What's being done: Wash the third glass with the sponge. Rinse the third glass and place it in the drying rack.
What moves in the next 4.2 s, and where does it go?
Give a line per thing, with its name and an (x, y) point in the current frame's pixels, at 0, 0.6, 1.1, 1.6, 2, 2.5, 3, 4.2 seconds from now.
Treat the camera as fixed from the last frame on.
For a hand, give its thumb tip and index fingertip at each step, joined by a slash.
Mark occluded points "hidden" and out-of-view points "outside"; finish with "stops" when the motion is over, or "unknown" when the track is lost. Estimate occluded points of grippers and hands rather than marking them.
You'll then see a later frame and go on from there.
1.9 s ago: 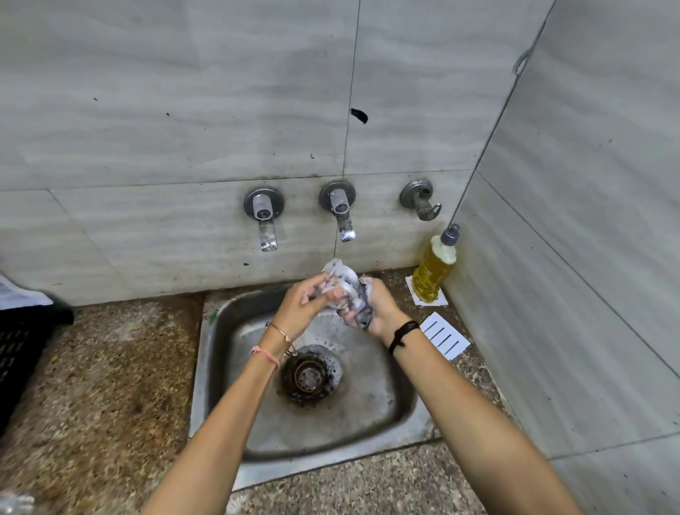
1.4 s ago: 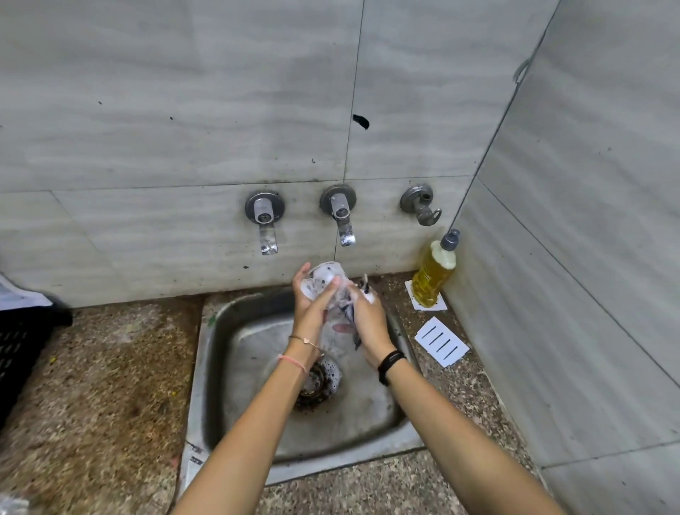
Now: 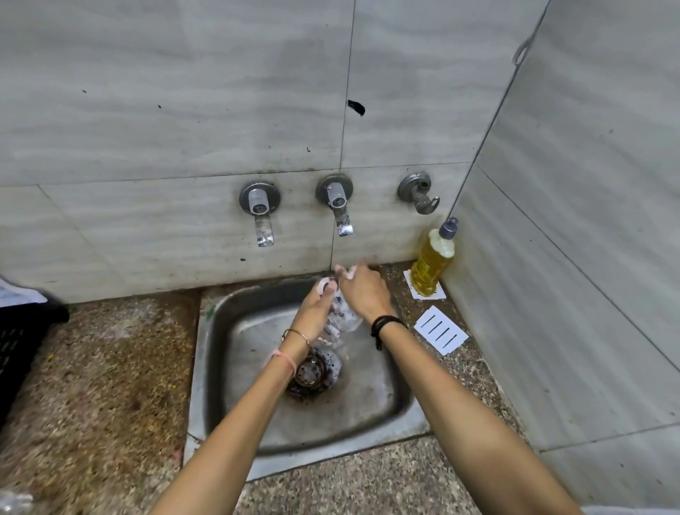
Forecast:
clear glass mug: (339, 311) (330, 300) (339, 300) (336, 313) (330, 319) (336, 326) (338, 287) (325, 288)
dark scouring sponge: (348, 278) (343, 269) (362, 266) (397, 306) (434, 323) (441, 323) stops
left hand: (334, 279)/(342, 278) (318, 265)/(356, 298) (319, 261)/(367, 289) (329, 285)/(354, 306) (329, 288)/(342, 306) (328, 299)/(350, 321) (329, 255)/(352, 279) (317, 262)/(331, 276)
right hand: (341, 264)/(355, 270) (345, 247)/(346, 263) (372, 235)/(361, 245) (410, 266)/(394, 283) (444, 320)/(438, 319) (459, 317)/(461, 312) (343, 203)/(346, 201) (320, 240)/(316, 259)

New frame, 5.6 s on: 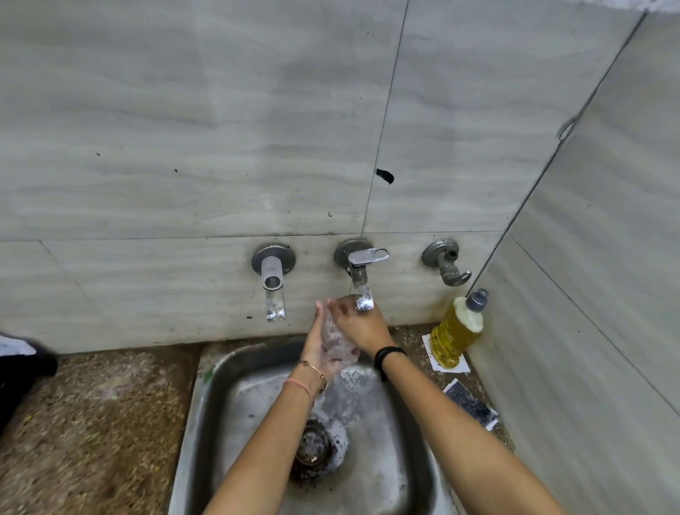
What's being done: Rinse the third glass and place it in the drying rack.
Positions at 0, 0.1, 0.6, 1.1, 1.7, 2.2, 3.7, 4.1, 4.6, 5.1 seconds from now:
clear glass mug: (338, 338) (337, 342) (340, 337) (343, 337) (352, 340) (350, 346) (351, 316) (342, 319) (348, 323) (346, 327)
left hand: (322, 300)/(350, 314) (323, 295)/(350, 314) (332, 307)/(360, 326) (335, 328)/(355, 331) (332, 313)/(344, 318) (337, 336)/(345, 318) (331, 305)/(352, 309) (321, 303)/(345, 312) (327, 312)/(347, 319) (330, 309)/(348, 317)
right hand: (329, 299)/(334, 316) (328, 302)/(329, 316) (343, 306)/(356, 331) (353, 310)/(350, 325) (366, 318)/(352, 329) (371, 326)/(360, 335) (340, 330)/(337, 332) (338, 344)/(332, 324) (332, 331)/(330, 318) (328, 343)/(330, 327)

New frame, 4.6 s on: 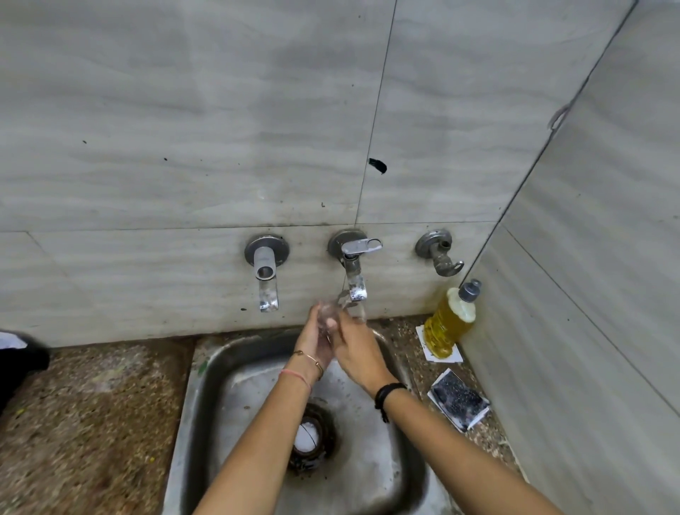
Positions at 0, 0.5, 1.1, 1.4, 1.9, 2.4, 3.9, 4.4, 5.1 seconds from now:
clear glass mug: (342, 313) (340, 317) (330, 331) (331, 337) (337, 310) (339, 314) (335, 315) stops
left hand: (321, 303)/(341, 310) (324, 300)/(342, 307) (328, 312)/(305, 319) (312, 309)/(330, 324) (315, 300)/(340, 304) (321, 317)/(332, 313) (323, 296)/(344, 307) (314, 294)/(342, 307) (328, 332)/(339, 327)
right hand: (326, 321)/(323, 309) (321, 333)/(324, 317) (344, 308)/(328, 322) (333, 314)/(322, 331) (329, 332)/(320, 317) (322, 326)/(326, 320) (328, 341)/(319, 311) (323, 338)/(323, 318) (337, 336)/(333, 322)

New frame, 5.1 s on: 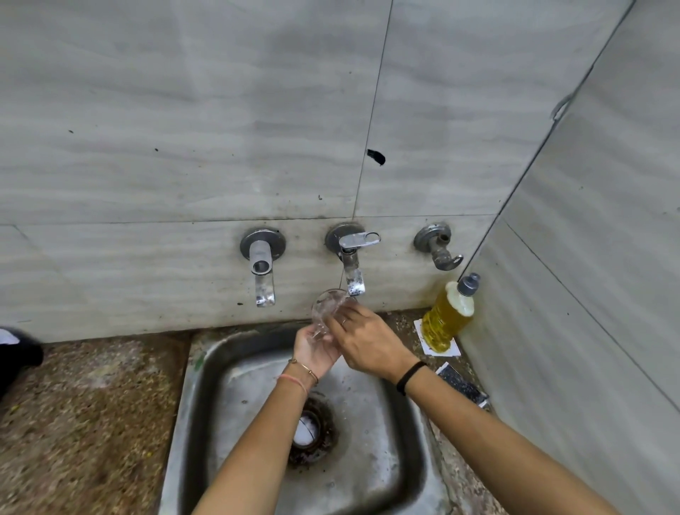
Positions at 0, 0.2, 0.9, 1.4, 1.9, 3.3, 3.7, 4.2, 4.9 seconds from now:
clear glass mug: (330, 312) (331, 317) (325, 338) (328, 327) (318, 320) (321, 332) (324, 304) (325, 302) (318, 310)
left hand: (325, 326)/(336, 322) (322, 320)/(340, 317) (312, 314)/(345, 321) (323, 305)/(345, 311) (311, 297)/(339, 310) (310, 304)/(339, 311) (315, 300)/(329, 308) (310, 291)/(329, 298) (299, 308)/(317, 309)
right hand: (334, 331)/(330, 317) (325, 330)/(330, 327) (335, 312)/(326, 324) (320, 285)/(333, 315) (312, 288)/(318, 308) (318, 300)/(317, 315) (326, 329)/(314, 313) (325, 330)/(309, 305) (330, 332)/(318, 312)

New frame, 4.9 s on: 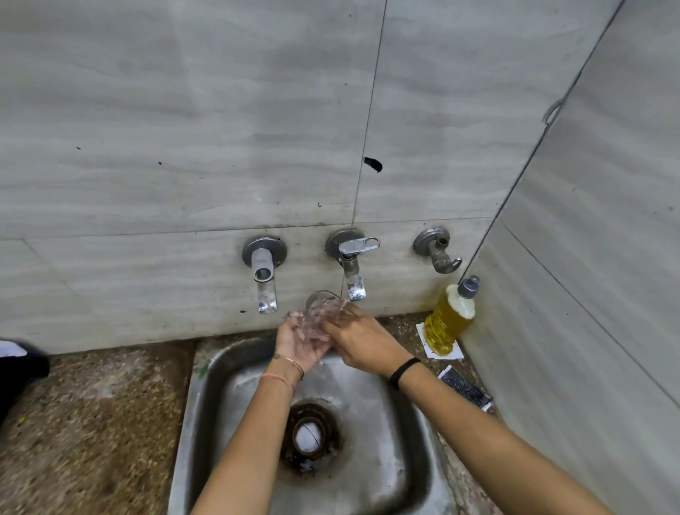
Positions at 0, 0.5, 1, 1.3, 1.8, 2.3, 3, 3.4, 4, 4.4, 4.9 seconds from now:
clear glass mug: (320, 315) (333, 318) (336, 320) (333, 316) (341, 333) (325, 340) (339, 340) (336, 326) (355, 366) (331, 361) (343, 354)
chrome tap lever: (359, 245) (359, 245) (359, 245) (359, 245) (359, 245) (359, 245) (360, 245) (351, 256) stops
left hand: (301, 314)/(319, 314) (324, 306)/(341, 311) (321, 306)/(342, 312) (316, 304)/(341, 312) (318, 305)/(366, 337) (323, 317)/(341, 327) (357, 326)/(333, 317) (364, 329)/(336, 305) (378, 350)/(378, 358) (334, 340)/(347, 357) (329, 328)/(342, 366)
right hand: (332, 336)/(319, 318) (347, 345)/(328, 312) (344, 354)/(328, 319) (349, 342)/(328, 313) (344, 305)/(343, 320) (331, 316)/(328, 317) (383, 235)/(368, 232) (376, 258)/(369, 265) (351, 366)/(342, 368) (346, 388)/(341, 338) (333, 367)/(343, 330)

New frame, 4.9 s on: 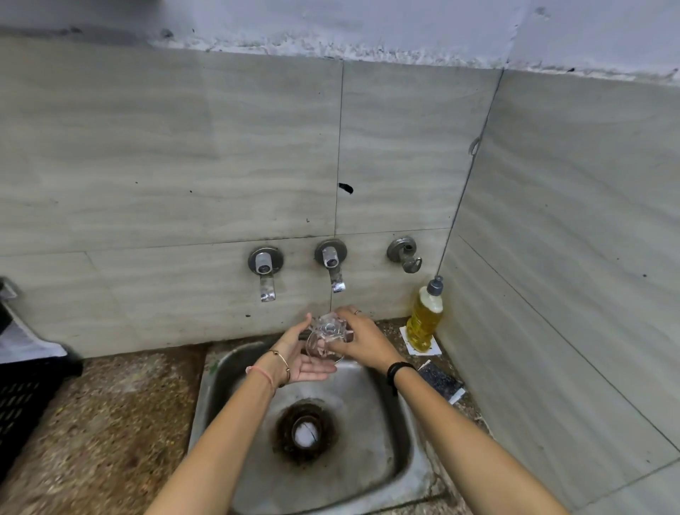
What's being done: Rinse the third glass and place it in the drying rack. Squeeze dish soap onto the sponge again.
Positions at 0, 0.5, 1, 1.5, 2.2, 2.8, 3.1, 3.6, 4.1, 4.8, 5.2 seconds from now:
clear glass mug: (328, 336) (315, 344) (285, 368) (59, 377) outside outside outside outside outside hidden hidden
dark scouring sponge: (441, 381) (441, 381) (441, 381) (441, 381) (441, 381) (441, 381) (441, 381) (441, 381) (441, 381) (441, 381) (426, 379)
left hand: (316, 315)/(329, 350) (306, 339)/(315, 360) (273, 361)/(287, 382) (55, 369)/(74, 371) outside outside outside outside outside (306, 344)/(314, 348) (367, 372)/(376, 371)
right hand: (320, 344)/(328, 317) (305, 348)/(318, 323) (272, 367)/(283, 341) (55, 363)/(79, 328) outside outside outside outside outside (353, 346)/(341, 348) (427, 389)/(428, 368)

